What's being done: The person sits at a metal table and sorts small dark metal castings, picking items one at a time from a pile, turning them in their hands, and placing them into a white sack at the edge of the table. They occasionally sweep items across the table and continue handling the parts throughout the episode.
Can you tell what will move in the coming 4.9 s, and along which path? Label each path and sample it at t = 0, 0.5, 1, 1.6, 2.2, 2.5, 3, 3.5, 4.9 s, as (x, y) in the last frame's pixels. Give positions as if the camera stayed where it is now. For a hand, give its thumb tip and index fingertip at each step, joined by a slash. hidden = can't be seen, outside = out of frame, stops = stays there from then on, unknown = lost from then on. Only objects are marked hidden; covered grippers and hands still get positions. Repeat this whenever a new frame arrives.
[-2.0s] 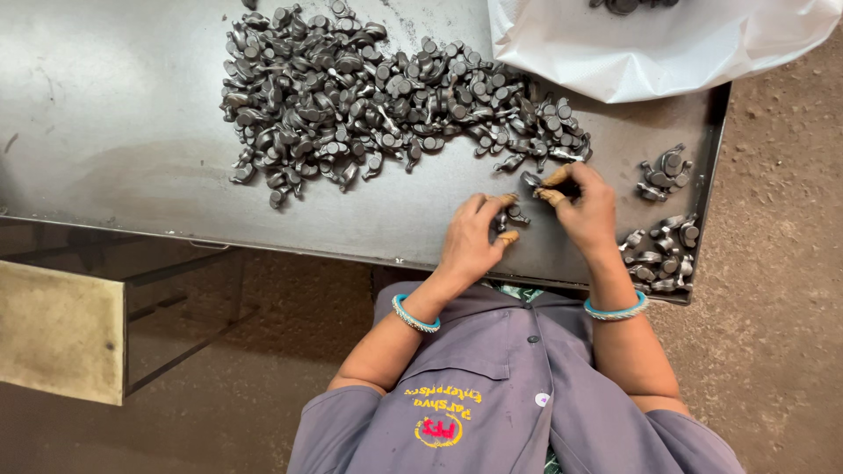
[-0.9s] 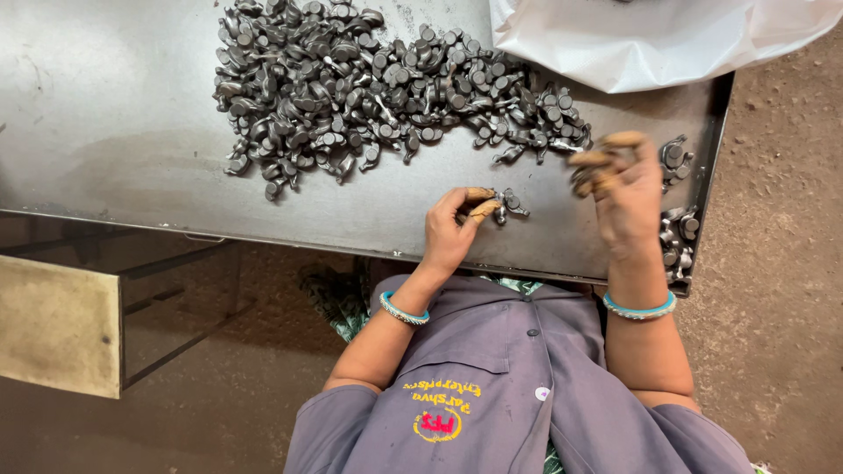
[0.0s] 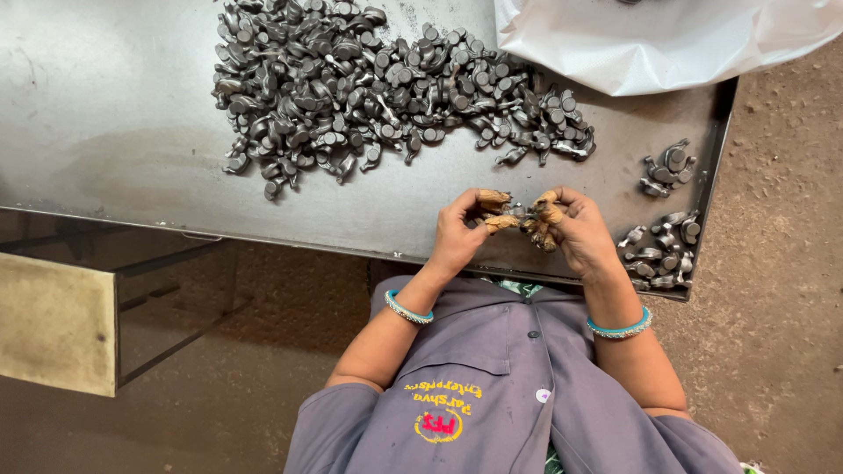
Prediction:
dark metal casting: hidden hidden hidden hidden (580, 90) (557, 209) (536, 219) (550, 213) hidden
left hand: (497, 221)/(501, 198) (497, 211)/(489, 186) (514, 236)/(512, 216) (516, 242)/(520, 222) (521, 237)/(520, 214) (549, 226)/(543, 189) (527, 231)/(518, 206) (523, 232)/(506, 202) (489, 215)/(489, 174)
right hand: (542, 205)/(543, 204) (555, 153)/(566, 136) (543, 151)/(549, 136) outside (589, 99)/(591, 74) (574, 214)/(588, 182) (555, 223)/(569, 186) (553, 206)/(547, 196) (574, 212)/(558, 200)

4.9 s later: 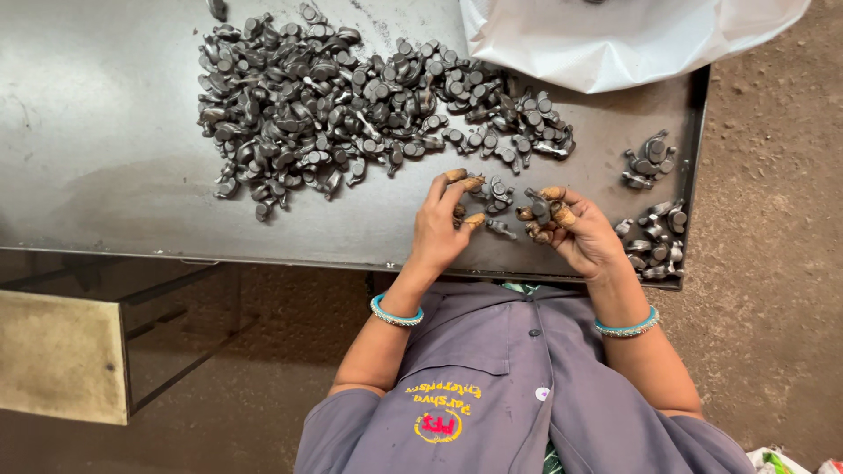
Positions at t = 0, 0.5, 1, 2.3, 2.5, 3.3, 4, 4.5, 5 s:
dark metal casting: (501, 229) (501, 229) (500, 225) (564, 164) hidden hidden hidden hidden hidden
dark metal casting: (539, 208) (607, 22) hidden hidden hidden hidden hidden hidden hidden
dark metal casting: (499, 195) (498, 194) (517, 176) hidden hidden hidden hidden hidden hidden
dark metal casting: hidden hidden hidden (513, 189) (515, 187) (536, 196) (559, 164) hidden hidden
dark metal casting: hidden hidden hidden (503, 204) (503, 204) (503, 204) (503, 204) (514, 218) (557, 206)
left hand: (479, 219)/(475, 179) (476, 231)/(463, 188) (502, 242)/(490, 211) (485, 215)/(474, 189) (489, 223)/(468, 180) (490, 222)/(473, 179) (487, 223)/(474, 177) (475, 211)/(473, 170) (478, 211)/(474, 175)
right hand: (563, 210)/(547, 198) (507, 197)/(519, 165) (516, 186)/(522, 157) (571, 176)/(572, 152) (528, 197)/(504, 177) (539, 204)/(548, 186) (573, 176)/(571, 142) (522, 218)/(502, 208) (571, 203)/(550, 193)

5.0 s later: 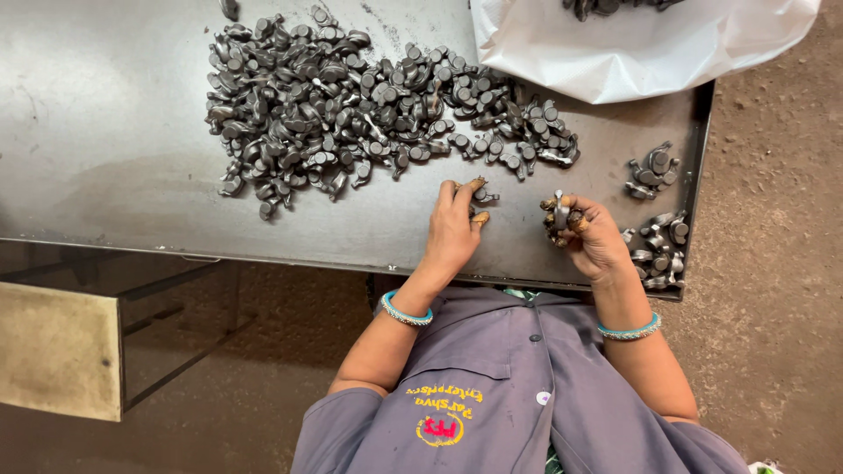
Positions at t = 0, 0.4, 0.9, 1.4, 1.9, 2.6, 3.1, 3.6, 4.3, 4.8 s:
dark metal casting: (560, 213) (536, 215) hidden hidden hidden hidden hidden hidden hidden hidden
dark metal casting: (485, 198) (487, 197) (510, 200) (542, 204) (530, 212) (610, 29) hidden hidden hidden hidden
dark metal casting: hidden hidden hidden (507, 197) (509, 199) (512, 202) (524, 204) (542, 209) hidden hidden
dark metal casting: hidden hidden hidden hidden hidden hidden hidden (502, 194) (499, 208) (518, 201)
left hand: (481, 216)/(478, 181) (485, 216)/(482, 181) (482, 184)/(468, 132) (493, 197)/(501, 161) (511, 223)/(514, 203) (489, 213)/(488, 187) (479, 206)/(513, 168) (480, 204)/(506, 174) (481, 222)/(476, 189) (500, 224)/(488, 196)
right hand: (573, 211)/(552, 200) (550, 213)/(534, 208) (518, 174)/(509, 157) (555, 210)/(557, 188) (544, 216)/(539, 200) (536, 194)/(545, 165) (530, 212)/(534, 194) (560, 215)/(545, 199) (507, 191)/(508, 162) (532, 202)/(534, 182)

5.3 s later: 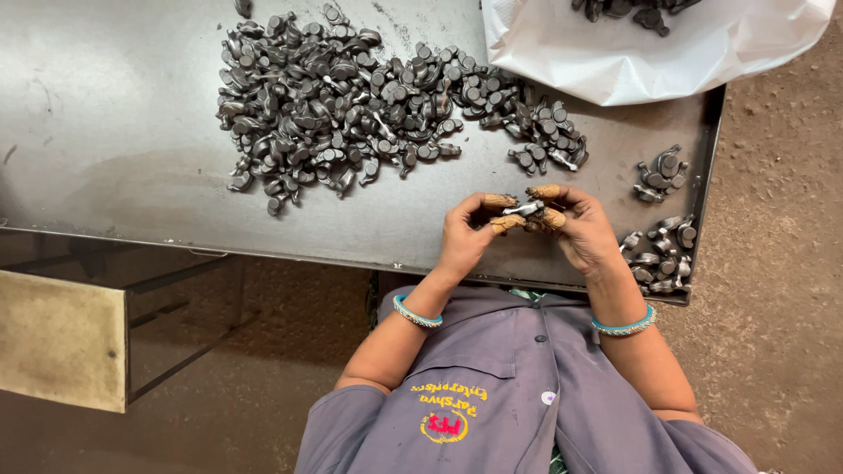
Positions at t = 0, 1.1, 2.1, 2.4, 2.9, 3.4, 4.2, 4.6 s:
dark metal casting: hidden (513, 204) (527, 211) (571, 142) hidden hidden hidden hidden
dark metal casting: hidden hidden (524, 160) (524, 160) (518, 195) (545, 204) hidden hidden
bunch of dark metal castings: hidden hidden hidden hidden hidden (278, 189) (292, 170) (297, 167)
left hand: (512, 218)/(512, 201) (472, 193)/(471, 182) (508, 217)/(508, 210) (472, 183)/(462, 148) (444, 183)/(444, 115) (499, 226)/(500, 177) (325, 197)/(261, 126) (324, 197)/(272, 134)
right hand: (545, 212)/(540, 192) (503, 217)/(515, 189) (536, 212)/(530, 202) (581, 159)/(598, 143) (519, 210)/(518, 177) (557, 205)/(558, 188) (524, 211)/(531, 178) (523, 211)/(533, 182)

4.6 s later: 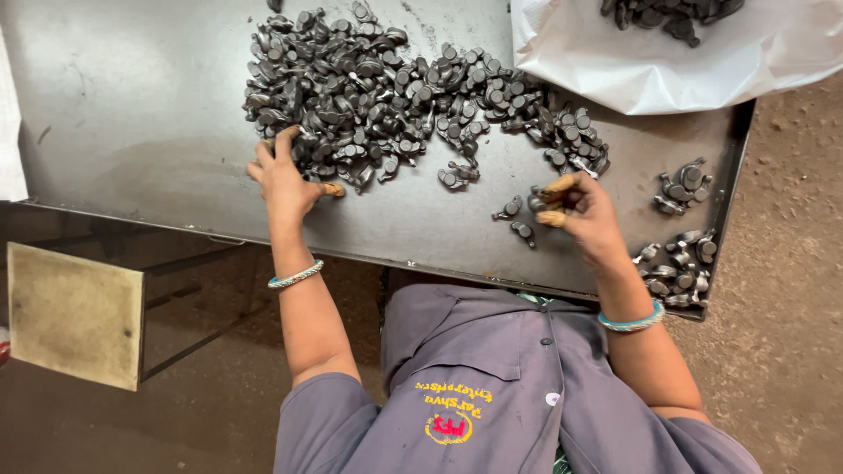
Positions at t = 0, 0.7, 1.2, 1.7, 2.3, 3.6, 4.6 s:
dark metal casting: (508, 208) (508, 208) (518, 226) (552, 216) (545, 221) hidden hidden
dark metal casting: hidden (334, 234) (340, 231) (340, 231) (340, 231) (446, 220) hidden
bunch of dark metal castings: (316, 161) (388, 187) (494, 174) (511, 176) stops
left hand: (341, 192)/(294, 127) (401, 223)/(365, 168) (486, 212)/(475, 156) (507, 219)/(503, 166) (526, 227)/(528, 219) (453, 225)/(442, 213) (483, 219)/(475, 204)
right hand: (539, 216)/(551, 188) (551, 240)/(546, 221) (515, 238)/(527, 218) (569, 224)/(576, 205) (561, 225)/(557, 209) (586, 212)/(572, 201) (518, 231)/(511, 213)

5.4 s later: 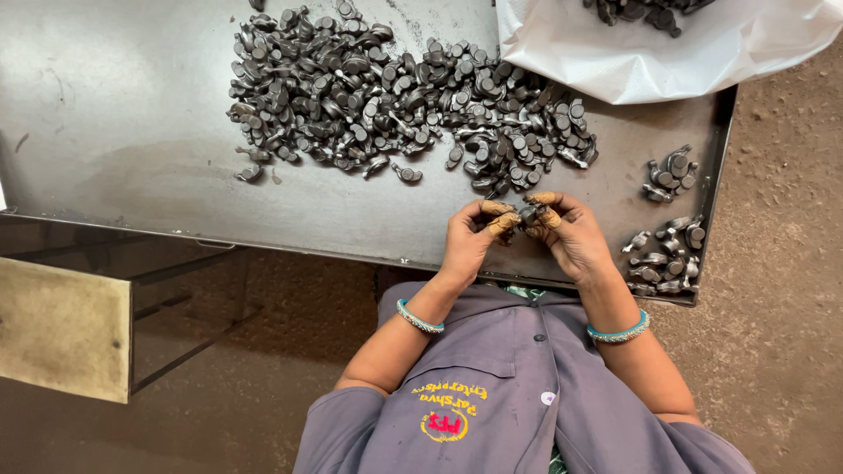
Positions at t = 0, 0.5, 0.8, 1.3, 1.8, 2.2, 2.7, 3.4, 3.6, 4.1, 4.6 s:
dark metal casting: (528, 213) (548, 223) hidden hidden hidden hidden hidden hidden hidden hidden hidden
dark metal casting: hidden hidden hidden (530, 208) (561, 204) (544, 220) hidden hidden hidden hidden hidden
dark metal casting: hidden hidden hidden (492, 197) (519, 205) (518, 209) (514, 219) (545, 223) (544, 221) (581, 159) hidden
left hand: (510, 217)/(510, 208) (505, 219)/(500, 208) (482, 210)/(482, 177) (486, 213)/(482, 190) (507, 228)/(506, 205) (509, 231)/(509, 204) (502, 234)/(497, 207) (518, 228)/(527, 202) (529, 221)/(533, 203) (482, 198)/(486, 192) (507, 224)/(494, 193)
right hand: (544, 207)/(535, 197) (545, 210)/(547, 202) (542, 190)/(536, 167) (534, 224)/(542, 202) (577, 200)/(563, 191) (557, 209)/(550, 199) (531, 233)/(530, 204) (562, 219)/(555, 209) (560, 213)/(544, 208) (581, 187)/(585, 157) (519, 222)/(531, 205)

